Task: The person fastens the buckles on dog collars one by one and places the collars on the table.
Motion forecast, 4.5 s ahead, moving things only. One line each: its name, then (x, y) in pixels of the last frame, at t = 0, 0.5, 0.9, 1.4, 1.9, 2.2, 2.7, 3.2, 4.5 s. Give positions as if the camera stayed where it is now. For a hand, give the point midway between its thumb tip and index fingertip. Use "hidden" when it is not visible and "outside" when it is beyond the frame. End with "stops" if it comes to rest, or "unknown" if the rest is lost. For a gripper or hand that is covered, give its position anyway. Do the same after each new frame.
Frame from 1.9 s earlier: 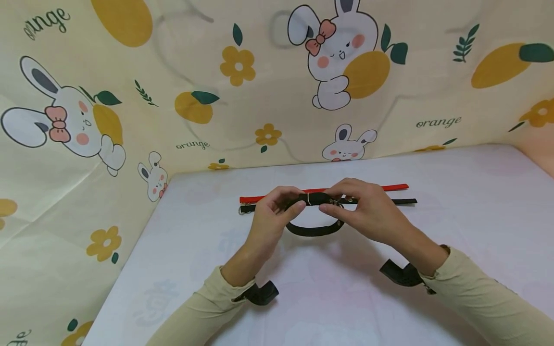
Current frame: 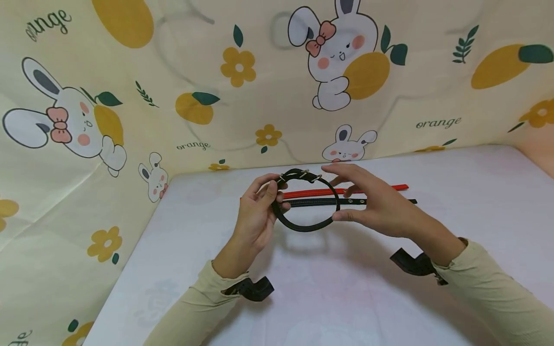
black dog collar: (306, 200) (305, 202) (307, 196) (305, 195) (295, 206) (290, 212) (285, 226) stops
left hand: (283, 178) (286, 179) (293, 182) (293, 192) (283, 205) (280, 211) (276, 225) (277, 227) (253, 211)
right hand: (332, 193) (333, 199) (335, 189) (333, 192) (320, 204) (313, 210) (308, 223) (308, 225) (376, 198)

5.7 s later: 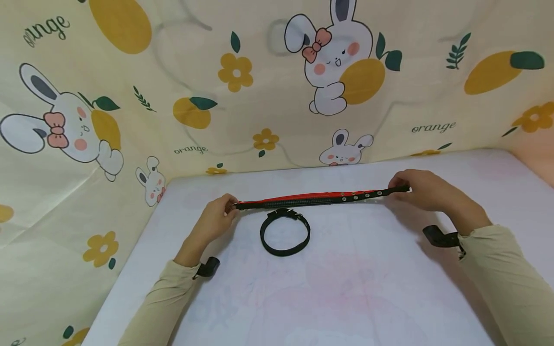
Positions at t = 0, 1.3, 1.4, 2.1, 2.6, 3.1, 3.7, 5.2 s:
black dog collar: (319, 201) (317, 201) (318, 201) (321, 207) (312, 208) (323, 208) (318, 212) (312, 215)
left hand: (243, 207) (243, 185) (243, 183) (258, 170) (269, 178) (289, 188) (298, 193) (301, 198)
right hand: (395, 195) (390, 156) (389, 156) (371, 152) (343, 167) (333, 183) (319, 197) (312, 206)

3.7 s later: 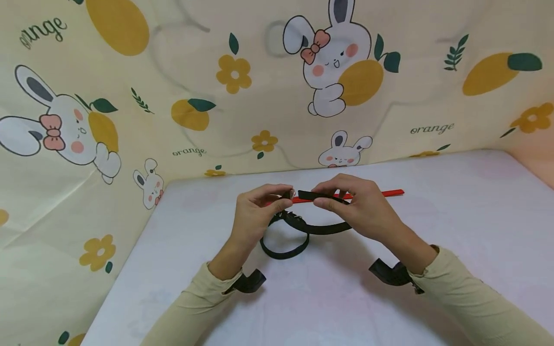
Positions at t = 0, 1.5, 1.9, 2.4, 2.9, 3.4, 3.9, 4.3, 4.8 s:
black dog collar: (319, 213) (313, 217) (315, 218) (314, 217) (308, 205) (310, 212) (310, 217) stops
left hand: (297, 195) (300, 200) (303, 202) (300, 198) (284, 188) (295, 197) (301, 202) stops
right hand: (319, 198) (311, 208) (311, 208) (311, 207) (320, 198) (318, 202) (313, 205) stops

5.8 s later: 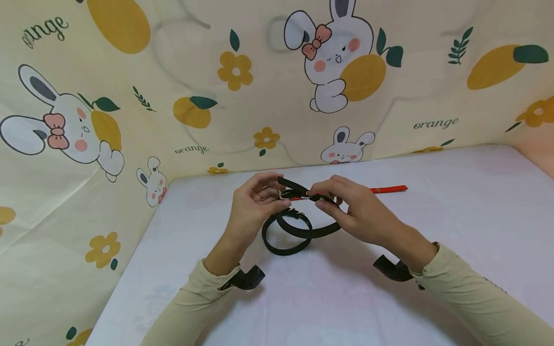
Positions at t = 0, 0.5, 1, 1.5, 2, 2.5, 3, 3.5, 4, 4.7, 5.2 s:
left hand: (291, 190) (294, 196) (298, 200) (306, 204) (306, 200) (306, 200) (303, 196) (303, 196) (304, 197) (305, 198) (298, 192)

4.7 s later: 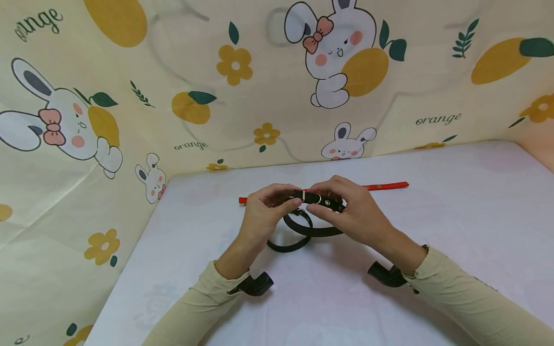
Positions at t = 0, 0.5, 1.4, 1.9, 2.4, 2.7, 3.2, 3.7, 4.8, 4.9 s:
black dog collar: (316, 213) (314, 214) (314, 216) (310, 214) (305, 211) (304, 210) (310, 211) stops
left hand: (305, 195) (298, 189) (301, 192) (299, 192) (292, 185) (290, 183) (298, 190) (304, 196) stops
right hand: (313, 202) (318, 200) (317, 201) (316, 204) (318, 202) (318, 201) (320, 198) (325, 190) stops

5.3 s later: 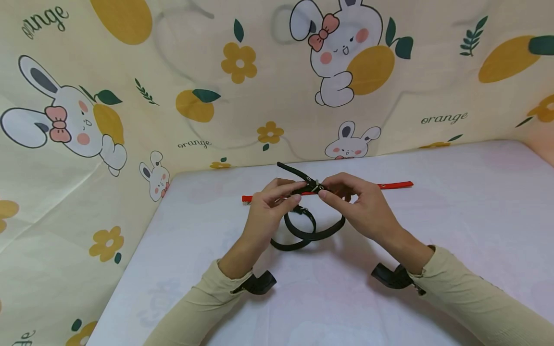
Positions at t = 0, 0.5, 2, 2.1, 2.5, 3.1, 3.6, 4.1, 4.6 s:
black dog collar: (314, 209) (311, 209) (314, 203) (315, 202) (315, 200) (316, 198) (313, 197) (309, 198) (308, 199)
left hand: (308, 190) (299, 185) (297, 186) (300, 186) (299, 187) (299, 186) (296, 182) stops
right hand: (325, 191) (322, 195) (330, 185) (331, 184) (332, 183) (336, 179) (334, 183) (330, 187) (329, 186)

